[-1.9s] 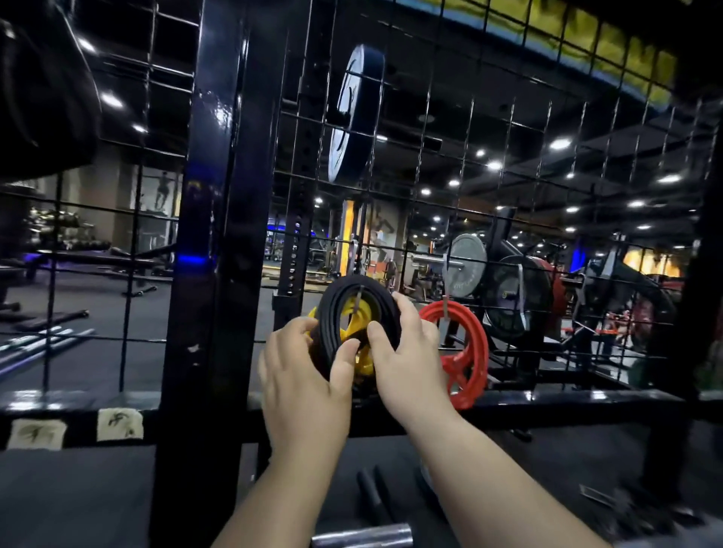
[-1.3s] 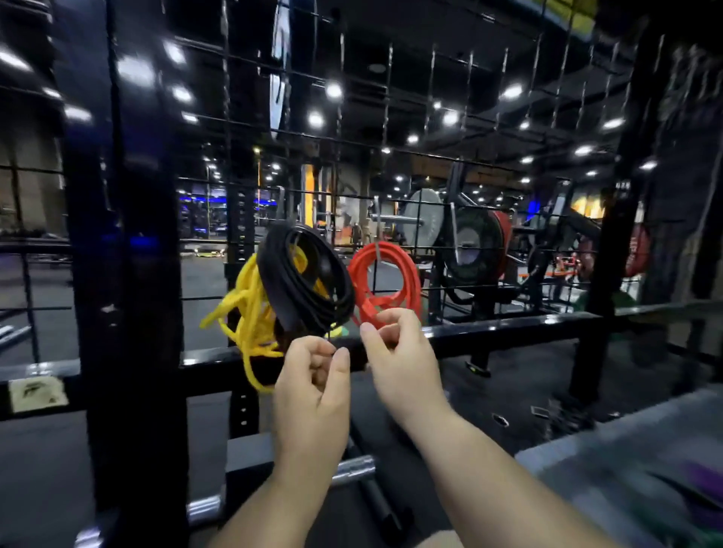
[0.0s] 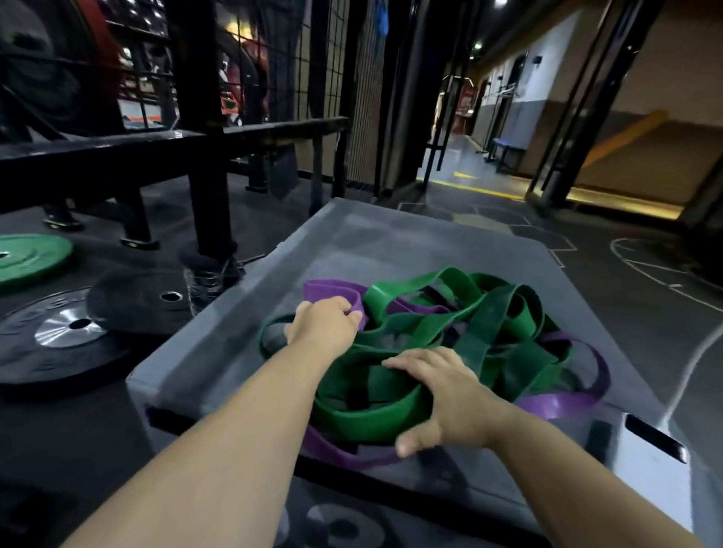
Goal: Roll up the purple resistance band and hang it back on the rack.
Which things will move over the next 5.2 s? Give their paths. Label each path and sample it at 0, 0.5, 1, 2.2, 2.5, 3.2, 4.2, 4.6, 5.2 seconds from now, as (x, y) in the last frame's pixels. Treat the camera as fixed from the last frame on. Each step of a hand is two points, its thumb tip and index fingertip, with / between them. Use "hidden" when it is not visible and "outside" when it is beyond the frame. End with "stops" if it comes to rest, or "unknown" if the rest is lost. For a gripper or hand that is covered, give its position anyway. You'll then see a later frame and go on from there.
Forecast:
purple resistance band: (345, 296) (320, 315) (297, 314) (354, 310) (341, 322) (320, 297) (339, 359) (326, 351) (351, 338)
bunch of green resistance bands: (452, 345) (447, 339) (438, 336) (454, 323) (456, 331) (478, 307) (483, 335) (484, 332) (489, 319)
left hand: (354, 306)/(351, 310) (281, 296)/(272, 302) (240, 288)/(235, 300) (325, 321)/(339, 288) (328, 309)/(321, 305) (280, 269)/(262, 260) (335, 333)/(276, 296) (332, 317)/(292, 284) (339, 316)/(322, 328)
right hand: (395, 461)/(380, 359) (359, 418)/(368, 346) (349, 397)/(363, 350) (387, 324)/(408, 315) (384, 319)/(407, 343) (497, 217)/(515, 252) (378, 303)/(369, 288) (355, 332)/(390, 280) (406, 292)/(424, 267)

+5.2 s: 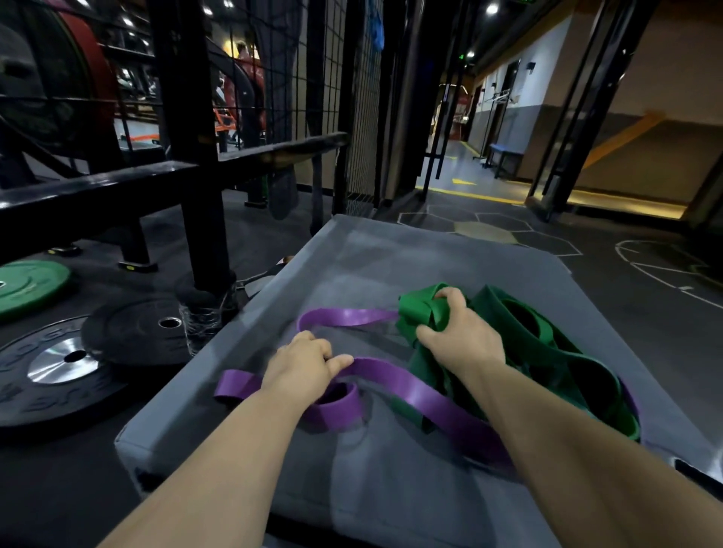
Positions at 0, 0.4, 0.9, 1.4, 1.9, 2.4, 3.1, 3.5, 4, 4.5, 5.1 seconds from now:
purple resistance band: (361, 379) (344, 361) (356, 383) (323, 389) (324, 387) (341, 373) (304, 401) (317, 406) (377, 392) (360, 342) (329, 354)
bunch of green resistance bands: (514, 356) (525, 341) (537, 359) (531, 398) (517, 381) (528, 354) (531, 391) (534, 410) (524, 347) (487, 305) (511, 318)
left hand: (348, 354)/(329, 368) (305, 339)/(300, 309) (316, 354)/(331, 336) (463, 339)/(450, 329) (447, 314)/(426, 326) (331, 289)/(320, 281) (436, 365)/(469, 308) (441, 366)/(451, 348) (417, 308)/(397, 322) (360, 249)/(353, 269) (313, 277)/(309, 290)
right hand: (419, 326)/(437, 297) (529, 271)/(558, 249) (527, 294)/(548, 273) (534, 378)/(534, 330) (514, 341)/(523, 305) (541, 293)/(549, 265) (560, 339)/(536, 317) (577, 378)/(552, 373) (574, 285)/(552, 295) (549, 229)/(555, 227) (610, 232)/(650, 236)

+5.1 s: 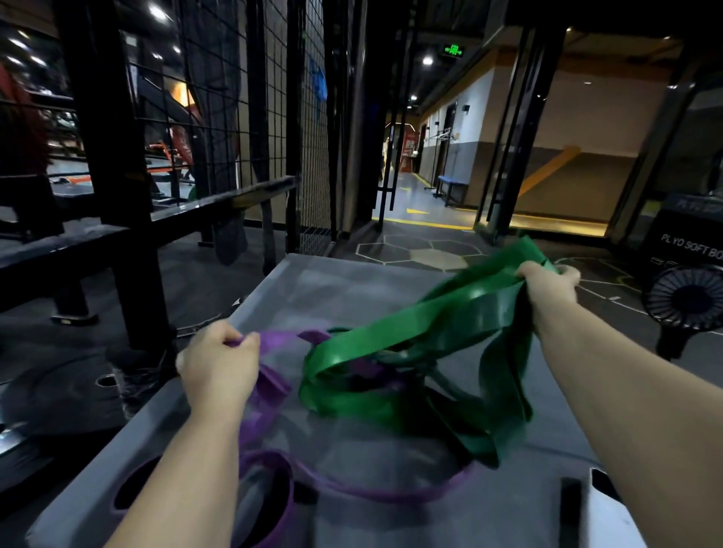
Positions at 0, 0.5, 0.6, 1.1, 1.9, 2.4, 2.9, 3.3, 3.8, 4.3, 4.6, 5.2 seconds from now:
purple resistance band: (269, 407) (288, 434) (287, 437) (287, 444) (280, 436) (290, 442) (301, 465) (301, 470) (302, 467) (287, 445) (311, 448) (290, 426)
bunch of green resistance bands: (446, 350) (425, 384) (424, 386) (446, 380) (436, 403) (444, 404) (446, 408) (449, 398) (448, 400) (451, 386) (456, 370) (467, 380)
left hand: (250, 330)/(246, 344) (296, 389)/(285, 380) (320, 380)/(289, 388) (306, 380)/(283, 386) (283, 359)/(267, 382) (306, 369)/(289, 386) (292, 401)/(299, 348) (310, 406)/(317, 371) (332, 408)/(318, 377) (349, 519)/(335, 405) (343, 452)/(347, 427) (337, 392)/(321, 390)
right hand: (516, 269)/(550, 269) (430, 341)/(451, 320) (421, 338)/(439, 317) (360, 369)/(360, 358) (396, 396)/(397, 385) (419, 395)/(398, 360) (386, 452)/(379, 415) (393, 466)/(388, 408) (411, 415)/(428, 380) (424, 403)/(440, 381) (468, 334)/(490, 324) (447, 353)/(479, 331)

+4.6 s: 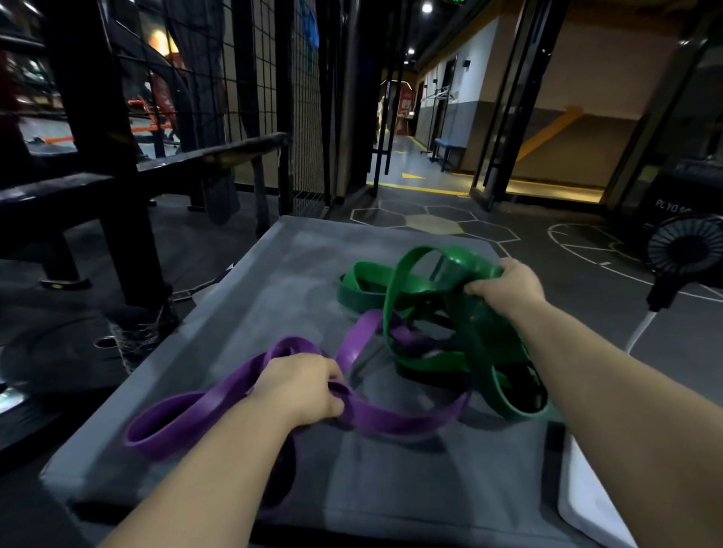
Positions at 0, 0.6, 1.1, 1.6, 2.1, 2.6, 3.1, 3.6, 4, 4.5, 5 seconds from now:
purple resistance band: (311, 395) (292, 369) (268, 383) (382, 495) outside (501, 520) (516, 482) (540, 473) (483, 502) (477, 471) outside
bunch of green resistance bands: (452, 322) (460, 332) (448, 362) (502, 413) stops
left hand: (341, 398)/(345, 376) (337, 337)/(321, 337) (260, 251)/(275, 254) (478, 388)/(450, 418) (635, 512)/(593, 461) (453, 434)/(418, 403) (495, 472)/(486, 457) outside/(450, 513) (454, 508)/(427, 431) (394, 505)/(387, 454) (460, 508)/(446, 544)
right hand: (464, 288)/(486, 279) (443, 308)/(475, 287) (425, 293)/(434, 330) (522, 350)/(404, 407) (556, 399)/(531, 412) (536, 382)/(524, 416) (548, 415)/(482, 414) (586, 401)/(518, 283) (447, 516)/(446, 359) (464, 401)/(465, 375) (548, 536)/(426, 445)

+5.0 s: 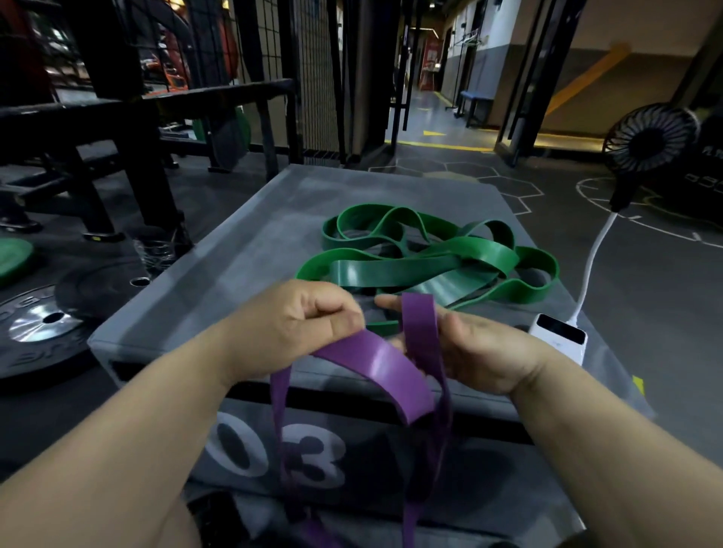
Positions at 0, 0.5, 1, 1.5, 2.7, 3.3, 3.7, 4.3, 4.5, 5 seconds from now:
purple resistance band: (390, 373) (361, 388) (377, 359) (395, 357) (410, 338) (406, 341) (378, 377) (373, 387) (374, 384) (385, 398)
left hand: (378, 319)/(365, 342) (378, 291)/(368, 289) (350, 273)/(371, 293) (379, 319)/(390, 318) (394, 327)/(396, 332) (381, 332)/(357, 292) (364, 319)/(367, 323) (349, 251)/(389, 300) (345, 245)/(391, 302) (400, 344)/(378, 317)
right hand: (435, 325)/(377, 308) (379, 323)/(352, 349) (383, 318)/(354, 344) (396, 272)/(370, 301) (398, 271)/(387, 263) (371, 337)/(397, 307) (358, 360)/(385, 368) (369, 330)/(375, 361) (374, 324)/(373, 371) (388, 299)/(383, 380)

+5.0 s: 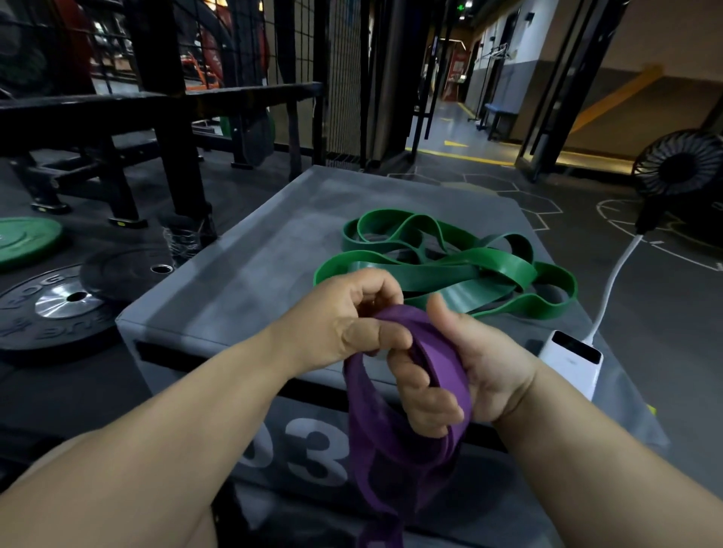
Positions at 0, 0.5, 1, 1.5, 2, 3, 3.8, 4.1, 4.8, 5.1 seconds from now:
purple resistance band: (407, 395) (413, 397) (415, 361) (495, 316) (489, 312) (426, 335) (408, 349) (406, 335) (401, 381) (414, 378)
left hand: (427, 344)/(402, 318) (427, 297)/(433, 303) (401, 282)/(416, 314) (406, 388)/(408, 361) (431, 334)/(430, 339) (399, 342)/(418, 319) (360, 256)/(370, 250) (401, 332)/(399, 283) (391, 283)/(391, 301) (414, 279)/(390, 301)
right hand: (416, 301)/(405, 378) (404, 307)/(401, 352) (425, 281)/(425, 306) (524, 220)/(516, 206) (510, 224)/(525, 215) (395, 290)/(406, 313) (396, 324)/(411, 332) (418, 301)/(414, 327) (422, 421)/(402, 397) (447, 367)/(435, 372)

